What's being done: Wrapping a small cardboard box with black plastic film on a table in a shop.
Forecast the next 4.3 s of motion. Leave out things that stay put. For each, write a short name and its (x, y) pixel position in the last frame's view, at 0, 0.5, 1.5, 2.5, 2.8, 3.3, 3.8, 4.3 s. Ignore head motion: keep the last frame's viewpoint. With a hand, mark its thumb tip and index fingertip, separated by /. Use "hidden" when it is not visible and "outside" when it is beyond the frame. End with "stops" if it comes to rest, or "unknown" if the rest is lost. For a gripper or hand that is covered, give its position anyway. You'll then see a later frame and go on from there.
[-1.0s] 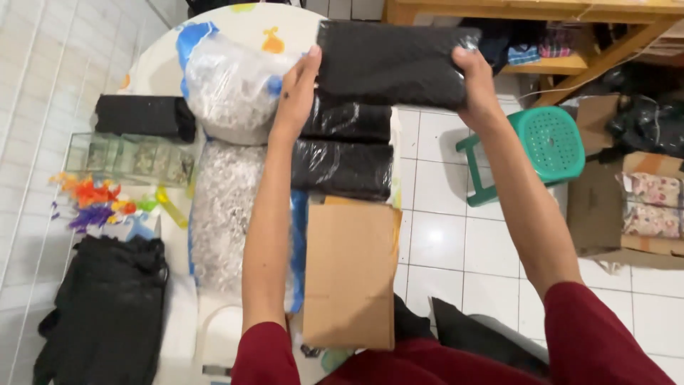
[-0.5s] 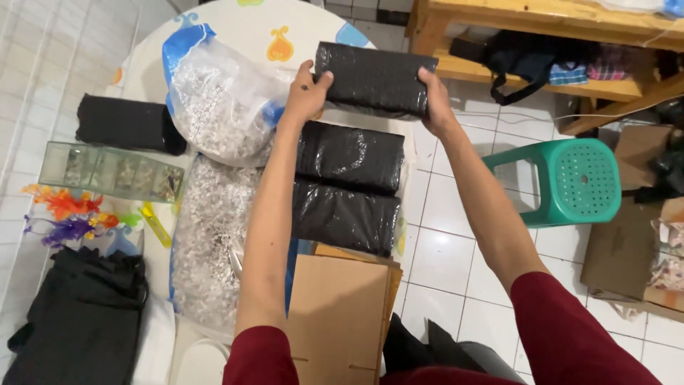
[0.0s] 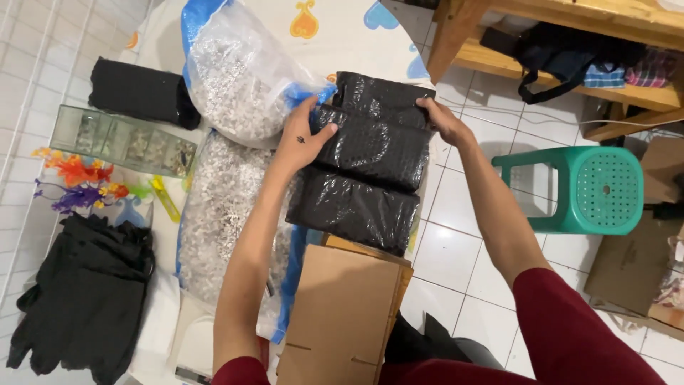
black plastic-wrapped box: (372, 147) (372, 144) (388, 86) (388, 84) (388, 84) hidden hidden hidden
black plastic-wrapped box: (353, 209) (353, 209) (353, 209) (376, 146) (373, 149) (354, 178) hidden hidden
left hand: (338, 128)/(317, 99) (338, 127)/(320, 131) (349, 96)/(327, 92) (339, 120)/(323, 124) (326, 135)/(312, 129) (283, 274)/(286, 258) (285, 379)/(281, 345) outside/(201, 364)
right hand: (412, 99)/(420, 105) (418, 144)/(418, 151) (429, 119)/(451, 113) (409, 141)/(425, 148) (423, 144)/(443, 147) (376, 298)/(390, 280) outside/(348, 373) outside

